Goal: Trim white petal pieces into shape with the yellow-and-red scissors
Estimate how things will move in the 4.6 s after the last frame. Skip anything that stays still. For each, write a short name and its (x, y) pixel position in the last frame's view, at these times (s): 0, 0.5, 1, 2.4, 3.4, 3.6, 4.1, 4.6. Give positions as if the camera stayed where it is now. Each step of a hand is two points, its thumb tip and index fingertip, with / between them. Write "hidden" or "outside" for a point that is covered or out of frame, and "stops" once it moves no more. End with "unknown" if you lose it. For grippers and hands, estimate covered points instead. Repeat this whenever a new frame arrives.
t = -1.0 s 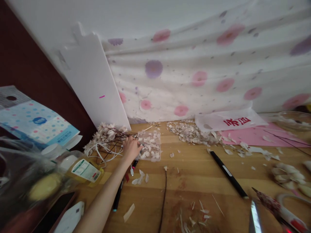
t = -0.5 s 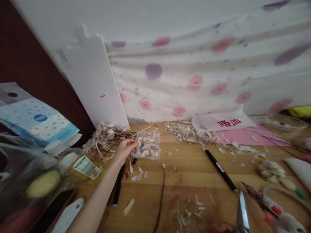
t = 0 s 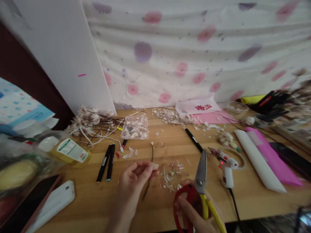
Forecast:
yellow-and-red scissors: (200, 193) (209, 213) (195, 206) (175, 216) (198, 212) (202, 211) (180, 207) (175, 210)
small white petal piece: (155, 166) (175, 206) (165, 192) (165, 189) (175, 208) (175, 209) (162, 178) (166, 180)
left hand: (155, 165)/(151, 165) (169, 206)/(167, 208) (163, 193)/(161, 196) (164, 190)/(162, 195) (169, 214)/(169, 202) (169, 208)/(172, 202) (159, 179)/(157, 178) (164, 181)/(164, 181)
right hand: (177, 193)/(180, 191) (176, 207)/(188, 189) (187, 221)/(179, 191) outside/(162, 199) unknown

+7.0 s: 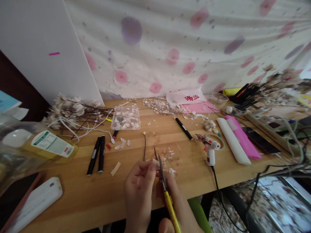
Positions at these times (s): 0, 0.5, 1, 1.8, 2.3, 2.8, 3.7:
yellow-and-red scissors: (165, 190) (167, 191) (186, 174) (182, 175) (177, 183) (171, 192) (171, 191)
small white petal piece: (156, 163) (155, 165) (159, 165) (166, 173) (159, 165) (158, 167) (156, 168)
left hand: (155, 160)/(156, 167) (155, 163)/(155, 169) (157, 162)/(157, 164) (163, 170)/(164, 177) (156, 166)/(156, 167) (158, 167)/(157, 169) (155, 165)/(155, 170)
right hand: outside/(157, 166) outside/(157, 179) (163, 182)/(173, 166) (183, 176)/(165, 172) unknown

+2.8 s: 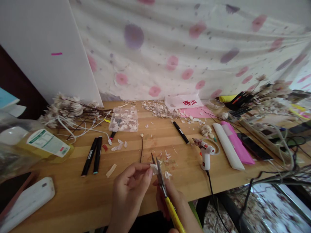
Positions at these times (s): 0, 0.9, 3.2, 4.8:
yellow-and-red scissors: (165, 194) (165, 193) (184, 164) (184, 164)
left hand: (153, 169)/(153, 171) (151, 167)/(151, 172) (180, 174)/(179, 171) (177, 173)/(175, 176)
right hand: outside/(151, 182) outside/(154, 193) (249, 150)/(253, 150) (297, 135)/(291, 129)

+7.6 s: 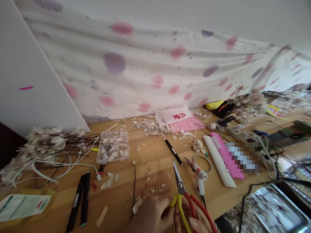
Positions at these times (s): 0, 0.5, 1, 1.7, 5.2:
yellow-and-red scissors: hidden hidden (185, 198) (194, 194) hidden
left hand: (169, 208)/(172, 214) (149, 153)/(147, 144) (131, 162)/(132, 160) (132, 180)/(128, 185) unknown

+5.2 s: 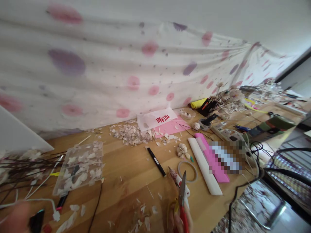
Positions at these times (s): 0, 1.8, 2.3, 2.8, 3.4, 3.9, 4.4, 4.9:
yellow-and-red scissors: hidden outside (157, 216) (148, 215) (128, 232) (133, 229) (141, 222) (143, 228)
broad white petal piece: hidden (117, 210) (130, 213) (114, 191) (118, 189) (120, 187) (120, 190) (114, 198)

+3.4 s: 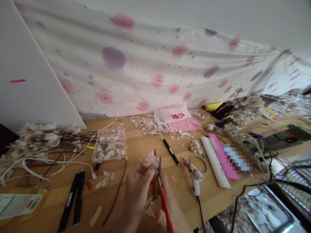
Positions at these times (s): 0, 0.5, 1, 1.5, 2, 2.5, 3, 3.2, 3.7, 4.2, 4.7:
yellow-and-red scissors: (161, 189) (163, 188) (167, 187) (168, 191) (181, 189) (183, 186) (179, 181) (175, 181) (158, 191) (162, 192) hidden
broad white petal piece: (152, 160) (152, 159) (154, 159) (152, 163) (149, 170) (161, 185) (165, 186) (157, 178) (144, 158) (150, 165) (150, 165)
left hand: (155, 164)/(156, 168) (156, 164)/(157, 165) (158, 164)/(159, 167) (156, 169)/(151, 173) (154, 174)/(150, 178) (163, 188)/(164, 190) (166, 190)/(163, 197) (158, 181)/(153, 188) (146, 161)/(143, 167) (153, 169)/(150, 176) (153, 168)/(148, 176)
right hand: (155, 205)/(151, 167) (162, 214)/(153, 186) (169, 213)/(166, 196) (171, 221)/(172, 199) (170, 198)/(167, 193) (166, 188)/(166, 188) (168, 197)/(161, 196) (167, 193)/(163, 195) (150, 223)/(152, 184) (156, 210)/(151, 184) unknown

